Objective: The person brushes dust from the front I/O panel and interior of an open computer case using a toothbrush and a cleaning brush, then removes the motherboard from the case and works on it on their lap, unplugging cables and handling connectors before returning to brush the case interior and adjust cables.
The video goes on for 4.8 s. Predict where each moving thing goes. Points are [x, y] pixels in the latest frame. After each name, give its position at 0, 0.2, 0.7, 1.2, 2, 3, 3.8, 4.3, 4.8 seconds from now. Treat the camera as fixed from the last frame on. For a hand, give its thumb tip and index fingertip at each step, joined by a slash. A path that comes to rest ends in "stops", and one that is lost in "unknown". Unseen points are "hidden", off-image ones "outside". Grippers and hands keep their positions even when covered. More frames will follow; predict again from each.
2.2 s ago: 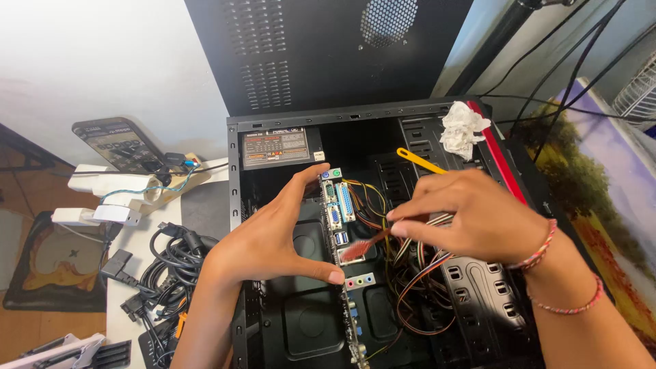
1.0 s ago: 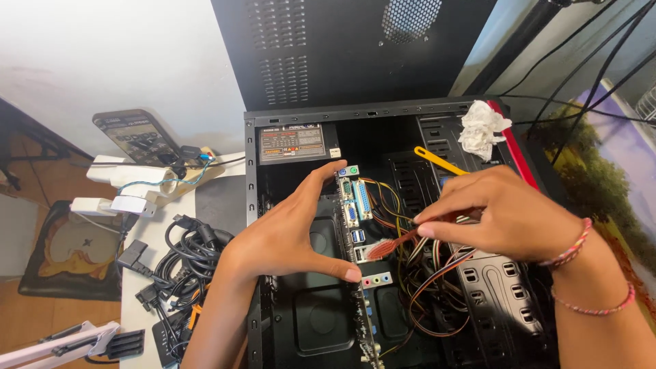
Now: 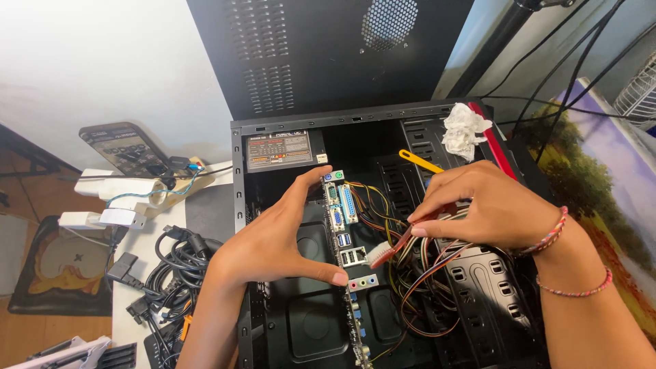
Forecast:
red toothbrush: [418, 225] [406, 233] [408, 231] [400, 231] [400, 237] [415, 233] [479, 195] [498, 153] [456, 159]
right hand: [417, 234]/[413, 223] [408, 243]/[400, 229] [399, 242]/[396, 226] [399, 237]/[394, 230] [392, 246]/[395, 236] [405, 234]/[402, 223] [436, 199]/[437, 191] [454, 156]/[458, 155] [431, 172]/[437, 168]

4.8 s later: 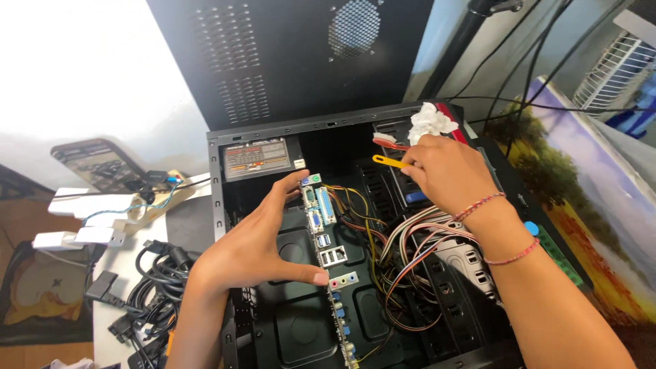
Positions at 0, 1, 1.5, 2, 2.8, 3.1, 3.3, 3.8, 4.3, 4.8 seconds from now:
yellow-handled small brush: [404, 166] [343, 230] [343, 230] [350, 217] [348, 222] [342, 232] [346, 228] [342, 232] [349, 226] [343, 235]
right hand: [404, 171]/[410, 167] [345, 244]/[345, 222] [344, 244]/[339, 219] [350, 231]/[350, 210] [346, 234]/[345, 218] [342, 244]/[336, 229] [345, 240]/[340, 225] [343, 243]/[337, 228] [347, 241]/[342, 227] [342, 249]/[339, 241]

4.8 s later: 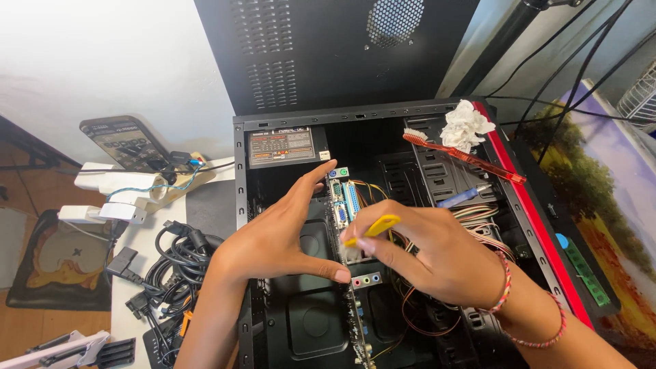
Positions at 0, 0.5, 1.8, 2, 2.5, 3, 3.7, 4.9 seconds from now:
yellow-handled small brush: [370, 232] [381, 222] [384, 226] [397, 206] [402, 195] [376, 191] [367, 188] [385, 183]
motherboard: [352, 254] [352, 254] [351, 255] [352, 254] [349, 257] [351, 253] [356, 258] [376, 277]
left hand: [343, 287]/[327, 163] [343, 285]/[327, 164] [342, 286]/[327, 162] [343, 285]/[326, 163] [345, 287]/[327, 166] [348, 284]/[328, 167] [358, 300]/[345, 188] [366, 327]/[372, 270]
right hand: [366, 246]/[364, 237] [375, 235]/[369, 226] [376, 236]/[372, 226] [389, 208]/[385, 196] [394, 198]/[388, 185] [356, 192]/[363, 204] [354, 190]/[349, 204] [373, 184]/[379, 207]

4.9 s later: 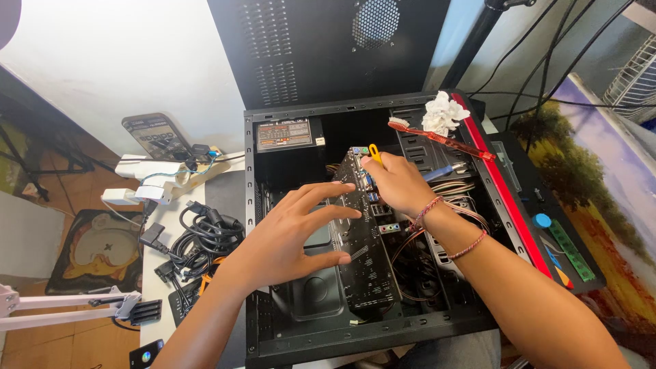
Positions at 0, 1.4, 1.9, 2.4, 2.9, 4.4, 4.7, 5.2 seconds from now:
yellow-handled small brush: [377, 158] [363, 182] [360, 171] [407, 174] [436, 203] [453, 223] stops
blue-handled round brush: [554, 257] [554, 257] [554, 257] [554, 257] [554, 257] hidden hidden [569, 137]
motherboard: [365, 234] [346, 222] [347, 221] [345, 222] [349, 214] stops
left hand: [350, 264]/[355, 218] [348, 188]/[349, 170] [350, 194]/[350, 172] [352, 194]/[352, 189] [360, 185]/[363, 182] [366, 181]/[367, 182] [364, 181]/[364, 183] [360, 185]/[370, 172]
right hand: [366, 158]/[373, 180] [361, 156]/[348, 177] [364, 163]/[347, 174] [405, 182]/[404, 167] [431, 209]/[443, 191] [511, 208]/[516, 200] [522, 196]/[524, 192] [550, 139]/[557, 131]

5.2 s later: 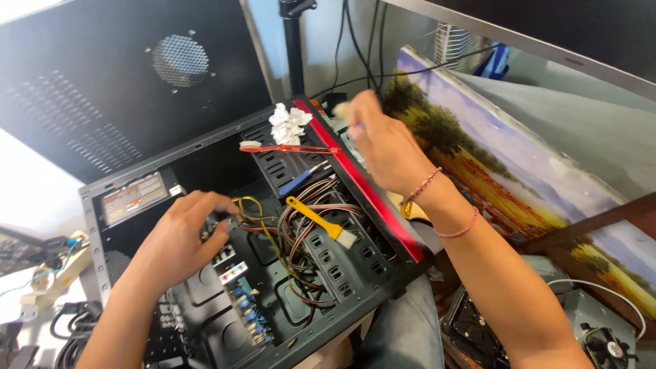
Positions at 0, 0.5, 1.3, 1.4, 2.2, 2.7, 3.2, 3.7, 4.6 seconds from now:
blue-handled round brush: [355, 125] [212, 186] [234, 212] [235, 211] [230, 223] [226, 226] [227, 224] [231, 228] [222, 235]
left hand: [225, 228]/[230, 212] [222, 238]/[203, 194] [208, 249]/[212, 219] [210, 247]/[213, 221] [219, 246]/[219, 220] [219, 248]/[219, 222] [220, 247]/[218, 222] [217, 250]/[216, 223] [214, 249]/[217, 222]
right hand: [355, 127]/[356, 119] [215, 169]/[173, 167] [217, 249]/[217, 249] [216, 248]/[221, 247] [214, 251]/[223, 246] [212, 252]/[218, 249] [214, 253]/[217, 249] [215, 259]/[228, 256] [199, 269]/[208, 268]

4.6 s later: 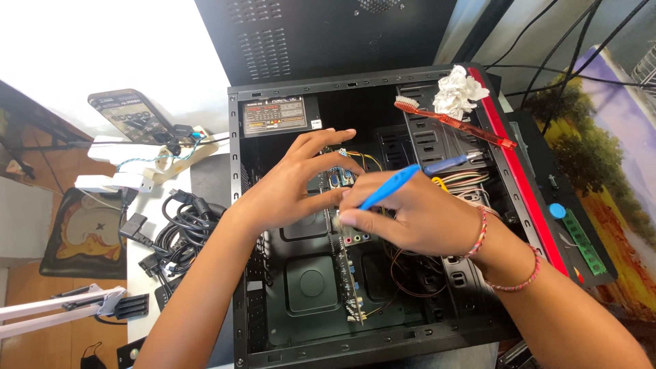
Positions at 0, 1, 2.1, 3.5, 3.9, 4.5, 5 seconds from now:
yellow-handled small brush: [441, 186] [441, 186] [456, 217] [345, 121] [424, 94] [461, 113] [479, 93]
blue-handled round brush: [378, 195] [418, 114] [403, 145] hidden [378, 128] [465, 172] [470, 178]
right hand: [347, 222]/[347, 222] [400, 145]/[412, 159] [424, 209]/[465, 192] [340, 147]/[350, 136] [381, 118]/[384, 112] [433, 136]/[451, 131] [446, 112]/[457, 112]

